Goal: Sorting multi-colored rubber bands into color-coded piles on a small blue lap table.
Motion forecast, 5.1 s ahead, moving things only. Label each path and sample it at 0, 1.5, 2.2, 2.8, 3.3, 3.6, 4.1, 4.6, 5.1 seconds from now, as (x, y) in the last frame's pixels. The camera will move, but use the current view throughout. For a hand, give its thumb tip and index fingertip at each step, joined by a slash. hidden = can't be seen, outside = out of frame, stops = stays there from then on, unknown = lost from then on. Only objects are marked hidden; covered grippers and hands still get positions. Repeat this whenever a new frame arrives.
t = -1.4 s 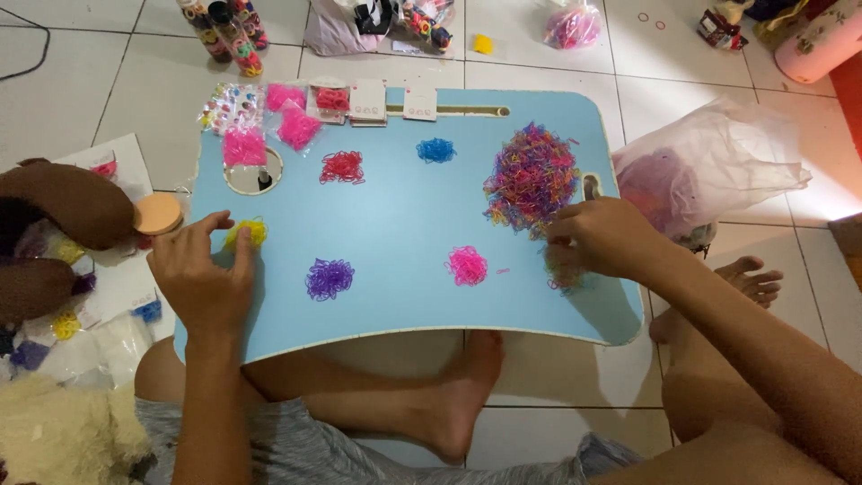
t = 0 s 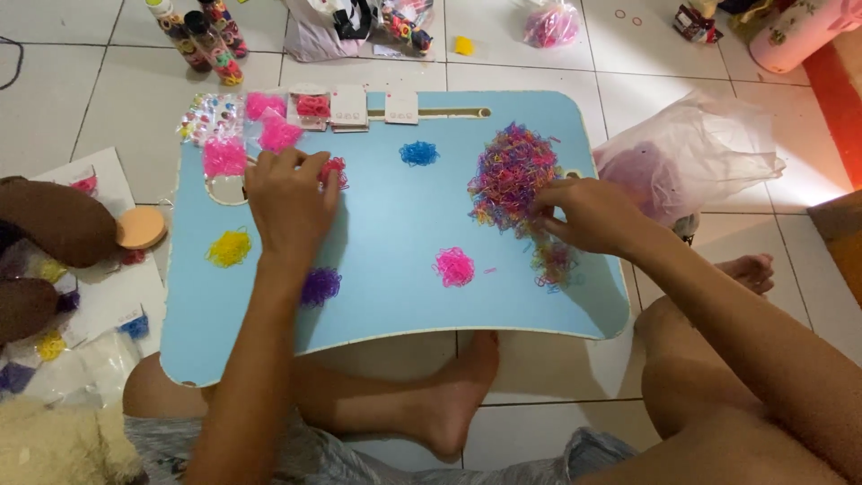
left hand: (329, 169)/(326, 157) (440, 191)/(439, 184) (489, 285)/(489, 247) (485, 281)/(495, 262) (480, 279)/(486, 261) stops
right hand: (546, 223)/(530, 217) (495, 248)/(480, 225) (539, 226)/(521, 220) (558, 221)/(543, 222) (599, 221)/(579, 237) (595, 215)/(590, 227) (548, 222)/(549, 221) (513, 219)/(504, 209) (506, 226)/(498, 215)

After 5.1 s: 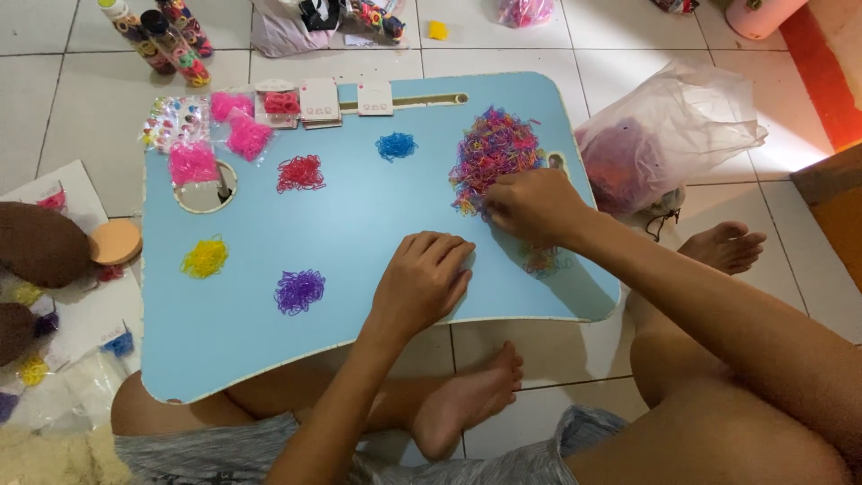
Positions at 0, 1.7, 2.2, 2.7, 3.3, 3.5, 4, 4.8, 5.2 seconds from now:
right hand: (491, 214)/(482, 203) (520, 165)/(518, 161) (605, 134)/(606, 129) (562, 162)/(559, 151) (585, 260)/(585, 245) (570, 258)/(572, 245) (555, 235)/(554, 230) (560, 247)/(562, 234) (536, 251)/(541, 244)

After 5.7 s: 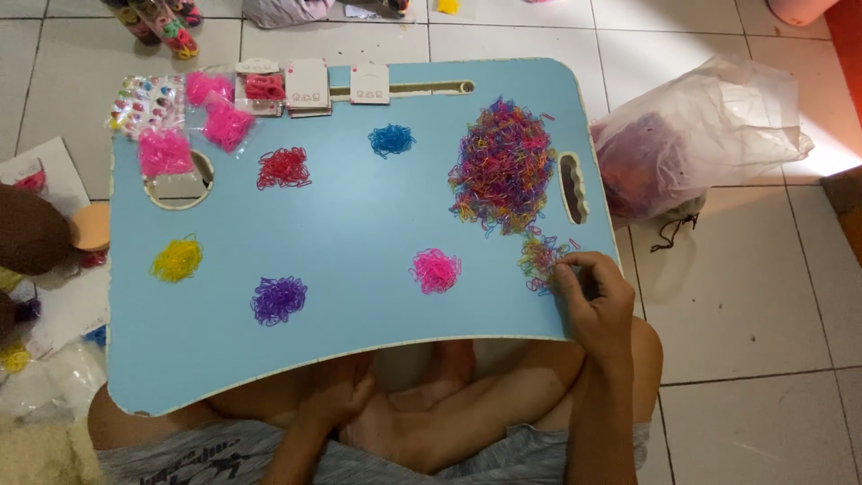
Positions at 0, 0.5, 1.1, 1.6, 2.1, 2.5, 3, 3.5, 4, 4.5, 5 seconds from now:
left hand: (372, 376)/(366, 363) (492, 409)/(474, 406) (550, 267)/(545, 245) (536, 256)/(534, 253) (336, 284)/(338, 291) (273, 296)/(272, 301) (286, 307)/(267, 282) (321, 302)/(309, 280) (329, 302)/(317, 275) (536, 269)/(531, 262) (402, 263)/(406, 260)
right hand: (561, 266)/(559, 263) (561, 256)/(562, 250) (554, 259)/(558, 246) (549, 264)/(552, 251) (546, 266)/(543, 262) (546, 264)/(542, 259) (565, 259)/(561, 253) (523, 269)/(524, 259) (536, 263)/(533, 261) (546, 266)/(543, 262) (545, 264)/(547, 257)

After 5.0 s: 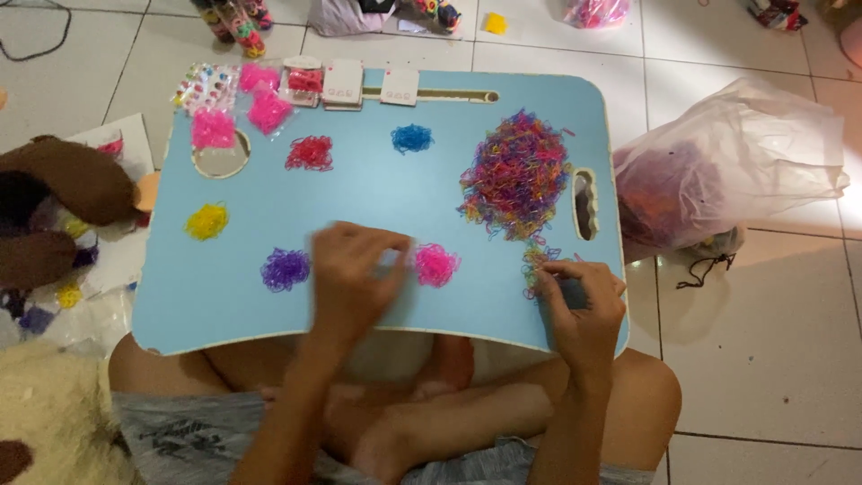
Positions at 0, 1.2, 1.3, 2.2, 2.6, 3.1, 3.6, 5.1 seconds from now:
left hand: (403, 250)/(406, 246) (423, 247)/(426, 222) (430, 245)/(429, 218) (455, 264)/(455, 246) (528, 279)/(524, 279) (312, 150)/(309, 143) (435, 233)/(439, 220) (525, 264)/(522, 264)
right hand: (543, 272)/(545, 265) (576, 261)/(567, 254) (594, 266)/(583, 256) (531, 280)/(531, 280) (533, 283)/(539, 274) (540, 273)/(543, 265) (535, 270)/(543, 260) (540, 274)/(542, 266)

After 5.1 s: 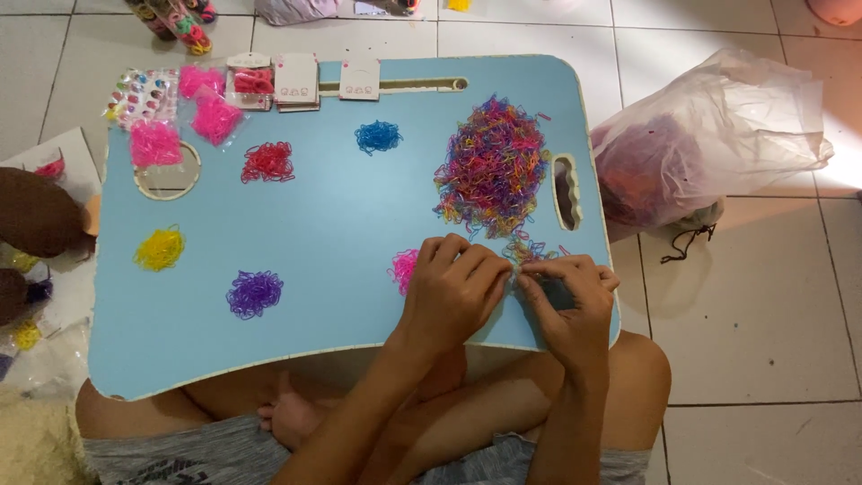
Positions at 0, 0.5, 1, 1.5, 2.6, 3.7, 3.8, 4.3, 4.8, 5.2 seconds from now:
left hand: (507, 266)/(505, 267) (467, 245)/(464, 242) (367, 139)/(368, 136) (445, 288)/(437, 237) (442, 290)/(436, 247) stops
right hand: (524, 275)/(525, 266) (523, 272)/(527, 261) (523, 272)/(527, 261) (573, 264)/(556, 246) (549, 277)/(547, 268) (544, 270)/(538, 264) (541, 272)/(538, 267) (583, 267)/(576, 253) (575, 273)/(554, 259) (511, 274)/(550, 236)

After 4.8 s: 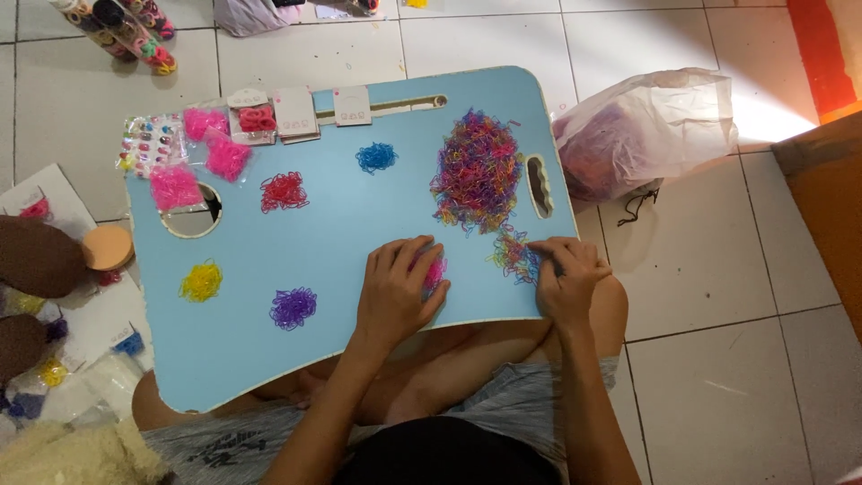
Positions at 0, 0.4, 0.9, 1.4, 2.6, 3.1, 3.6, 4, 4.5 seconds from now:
right hand: (551, 254)/(534, 245) (503, 263)/(529, 228) (504, 255)/(514, 240) (494, 241)/(505, 231) (534, 268)/(534, 262) (523, 285)/(516, 276) (521, 285)/(517, 273) (495, 334)/(496, 317) unknown

